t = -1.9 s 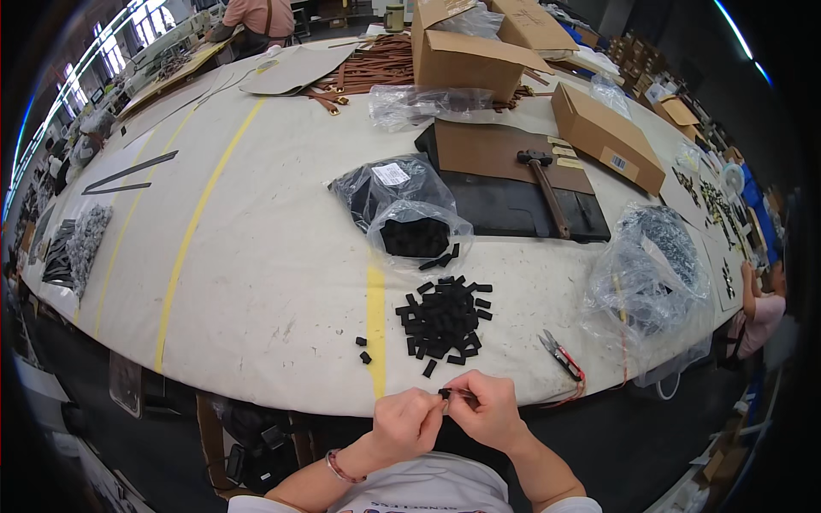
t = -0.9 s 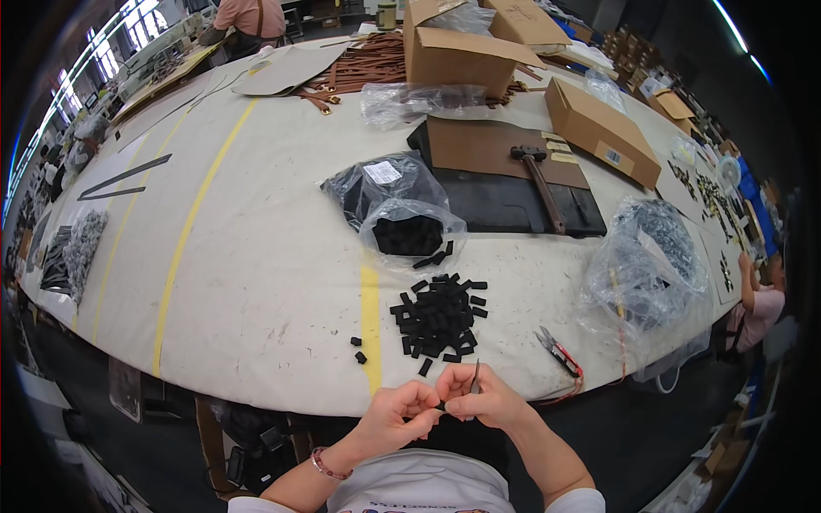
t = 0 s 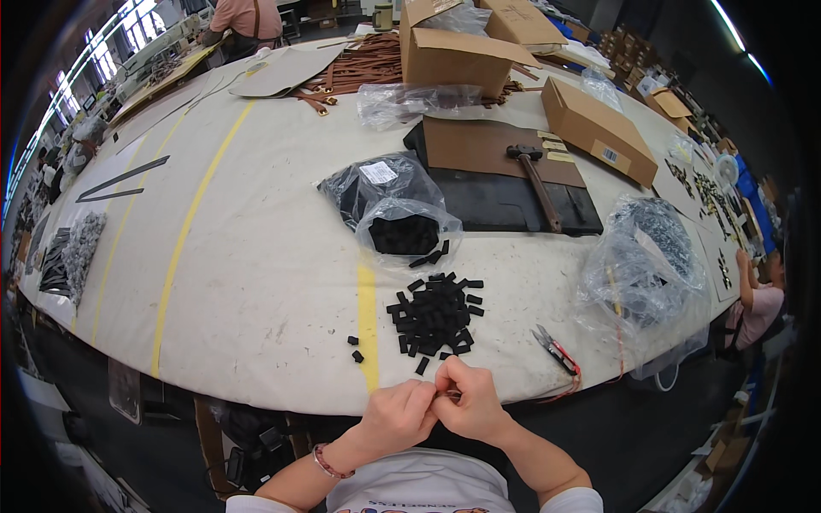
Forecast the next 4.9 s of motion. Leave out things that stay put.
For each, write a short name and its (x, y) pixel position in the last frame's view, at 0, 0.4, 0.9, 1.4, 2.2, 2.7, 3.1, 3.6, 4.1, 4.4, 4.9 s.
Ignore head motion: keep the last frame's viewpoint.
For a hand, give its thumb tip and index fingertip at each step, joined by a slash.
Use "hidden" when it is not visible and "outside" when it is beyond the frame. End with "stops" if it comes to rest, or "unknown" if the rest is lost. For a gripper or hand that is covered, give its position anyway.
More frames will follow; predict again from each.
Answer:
metal tweezers: (453, 395) (433, 390) (433, 389) (434, 401) (435, 398) (437, 412) (426, 391) (437, 371) (437, 385) (388, 380) (377, 374)
small black loop: (424, 394) (415, 382) (416, 388) (416, 394) (418, 396) (424, 408) (415, 387) (420, 372) (387, 383) (336, 357) (335, 356)
left hand: (429, 395)/(432, 392) (412, 382)/(414, 375) (410, 390)/(419, 382) (410, 394)/(417, 388) (412, 397)/(421, 389) (417, 405)/(427, 403) (409, 386)/(422, 384) (398, 390)/(409, 380) (389, 387)/(383, 388) (333, 362)/(330, 352) (334, 367)/(336, 363)
right hand: (438, 392)/(445, 388) (440, 397)/(444, 396) (441, 399)/(437, 397) (439, 408)/(431, 399) (445, 403)/(439, 398) (447, 414)/(441, 414) (439, 400)/(435, 396) (441, 377)/(442, 367) (434, 398)/(437, 380) (390, 386)/(390, 372) (374, 376)/(375, 366)

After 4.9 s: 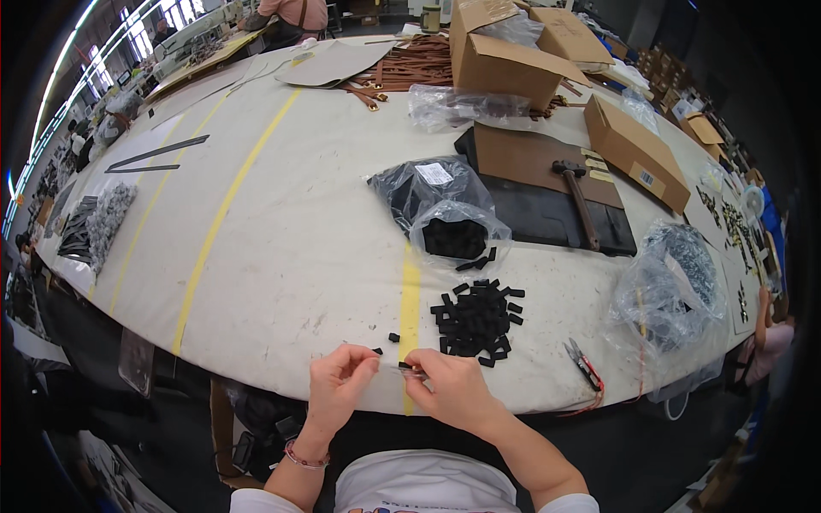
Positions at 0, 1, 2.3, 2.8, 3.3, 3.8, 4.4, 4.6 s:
metal tweezers: (416, 373) (463, 414) (432, 428) (487, 400) (531, 404) (581, 406) (528, 362) (490, 372)
small black loop: (404, 366) (428, 403) (427, 404) (425, 392) (414, 383) (399, 364) (381, 341) (381, 341)
left hand: (373, 362)/(374, 359) (426, 413)/(417, 402) (421, 407)/(421, 400) (418, 388)/(424, 382) (407, 381)/(410, 376) (391, 353)/(391, 345) (438, 366)/(441, 353) (459, 385)/(462, 388)
right hand: (411, 375)/(414, 365) (443, 405)/(444, 399) (444, 409)/(440, 401) (462, 405)/(456, 396) outside (544, 397)/(547, 400) (509, 364)/(511, 359) (472, 391)/(472, 383)

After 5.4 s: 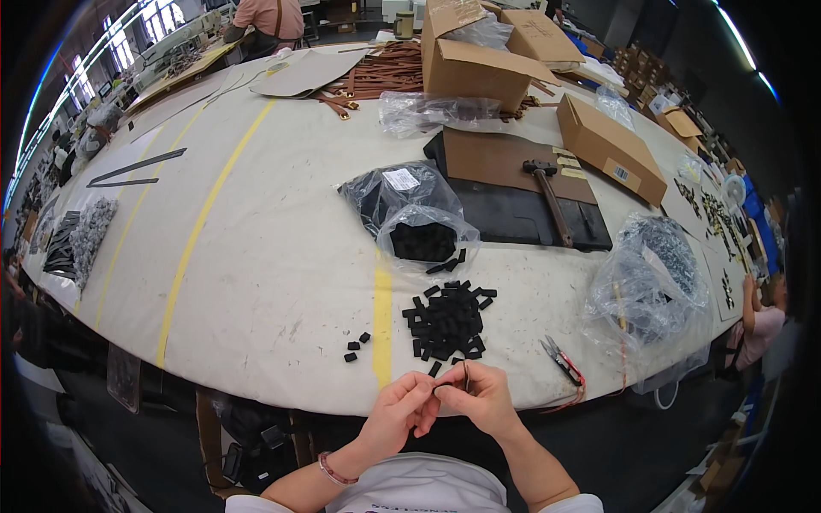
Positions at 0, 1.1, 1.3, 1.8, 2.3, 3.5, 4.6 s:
metal tweezers: (466, 378) (448, 401) (449, 411) (471, 380) (454, 391) (437, 403) (436, 382)
small black loop: (435, 390) (434, 396) (436, 398) (441, 401) (438, 418) (427, 399) (423, 384)
left hand: (427, 384)/(434, 394) (431, 399)/(425, 398) (431, 393)/(430, 396) (435, 406)/(434, 402) (430, 415)/(428, 408) (419, 400)/(432, 395) (418, 397)/(426, 386)
right hand: (440, 392)/(438, 386) (440, 399)/(444, 394) (443, 400)/(445, 400) (447, 391)/(445, 385) (443, 414)/(445, 408) (447, 406)/(446, 406) (438, 391)/(453, 393)

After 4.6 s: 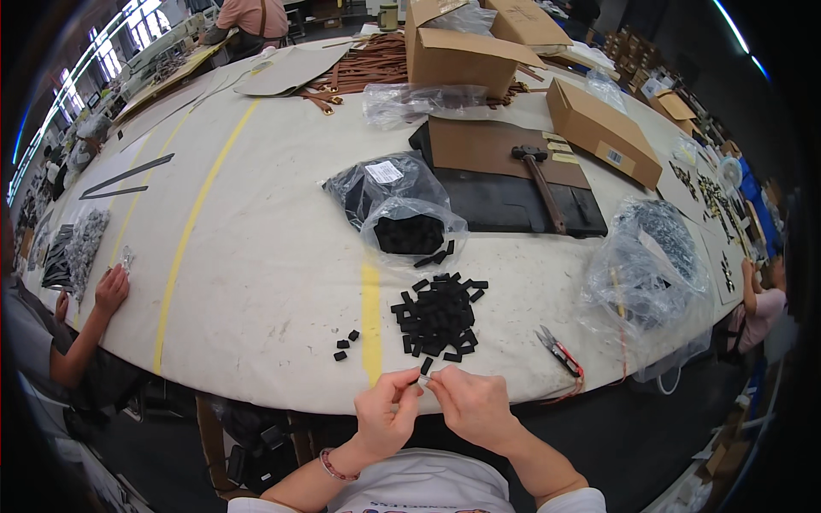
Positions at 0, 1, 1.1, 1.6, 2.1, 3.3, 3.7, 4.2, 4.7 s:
metal tweezers: (428, 378) (486, 356) (488, 347) (477, 369) (465, 377) (438, 424) (474, 376) (467, 387) (431, 384)
small black loop: (416, 381) (377, 370) (356, 354) stops
small black loop: (467, 349) (467, 349) (467, 349) (467, 365) (433, 373) (430, 398) (432, 394) (435, 410) (412, 383)
left hand: (411, 393)/(419, 382) (378, 377)/(366, 379) (358, 358)/(346, 358) (404, 368)/(406, 370) (420, 375)/(428, 379) (426, 388)/(425, 389) (431, 400)/(430, 399) (431, 413)/(429, 408) (406, 380)/(407, 375)
right hand: (431, 387)/(446, 389) (477, 355)/(482, 339) (480, 351)/(482, 337) (474, 369)/(475, 362) (440, 383)/(438, 370) (441, 393)/(440, 392) (439, 394)/(438, 382) (443, 414)/(446, 407) (436, 385)/(439, 385)

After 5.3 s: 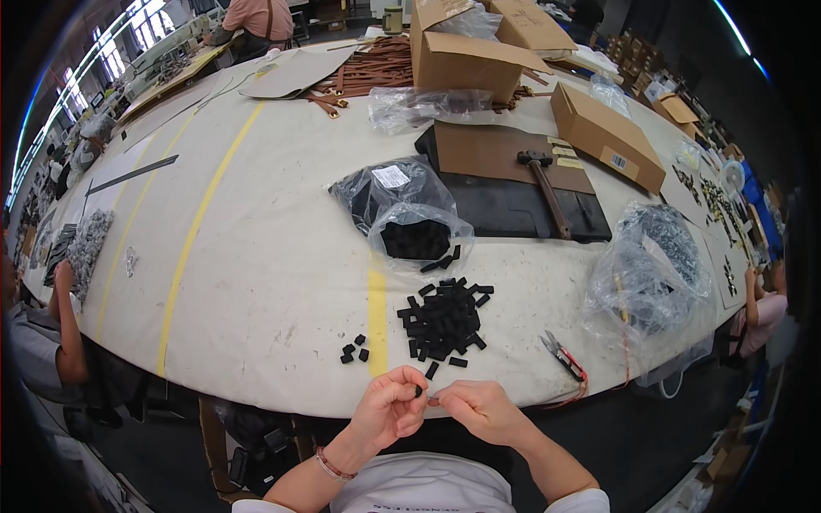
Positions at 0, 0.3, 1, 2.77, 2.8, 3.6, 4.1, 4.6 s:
metal tweezers: (432, 398) (435, 396) (437, 406) (434, 389) (434, 389) (497, 340) (477, 385) (464, 388)
small black loop: (418, 391) (422, 391) (430, 401) (424, 389) (425, 389) (354, 299) stops
left hand: (412, 389)/(421, 383) (414, 391)/(423, 385) (423, 399)/(433, 396) (408, 388)/(429, 402) (408, 387)/(429, 401) (397, 372)/(415, 380) (438, 388)/(441, 389) (437, 397)/(433, 397)
right hand: (446, 399)/(435, 396) (446, 404)/(440, 403) (449, 410)/(446, 409) (445, 398)/(441, 385) (444, 397)/(441, 385) (491, 349)/(498, 345) (456, 397)/(451, 396) (452, 391)/(455, 386)

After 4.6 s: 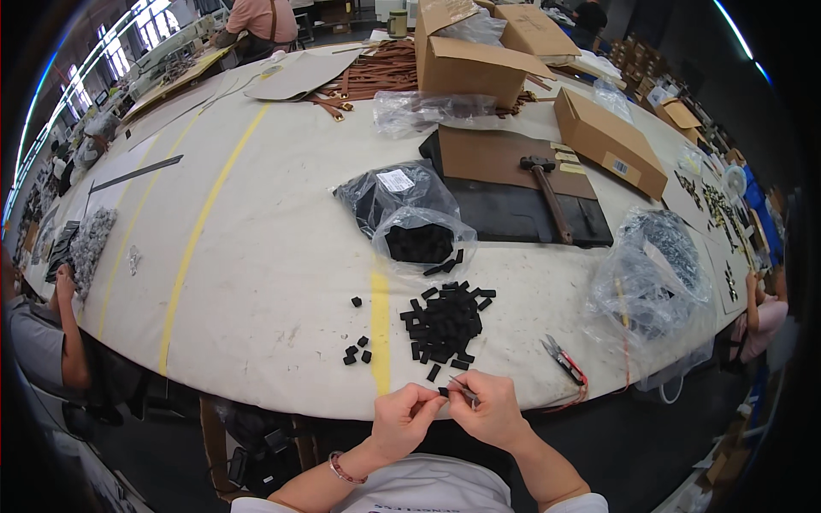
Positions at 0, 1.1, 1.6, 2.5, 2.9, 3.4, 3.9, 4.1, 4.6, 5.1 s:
metal tweezers: (464, 390) (465, 375) (456, 398) (433, 407) (433, 410) (433, 378) (437, 392) (491, 372) (490, 363) (460, 388)
small black loop: (444, 392) (444, 404) (437, 404) (423, 403) (426, 405) (424, 379) (426, 391) (398, 375) (391, 348) (391, 348)
small black loop: hidden hidden hidden hidden hidden hidden hidden hidden (470, 369) (436, 405)
left hand: (438, 399)/(434, 399) (439, 410)/(439, 404) (435, 400)/(436, 399) (415, 400)/(428, 397) (418, 404)/(431, 401) (412, 397)/(419, 390) (413, 386)/(428, 401) (397, 380)/(394, 386) (391, 372)/(383, 365) (427, 397)/(433, 394)
right hand: (453, 393)/(456, 388) (448, 395)/(449, 393) (444, 395)/(450, 397) (443, 412)/(441, 407) (445, 414)/(447, 410) (434, 393)/(442, 390) (440, 396)/(443, 388) (470, 375)/(481, 359) (482, 370)/(487, 365) (445, 405)/(442, 404)

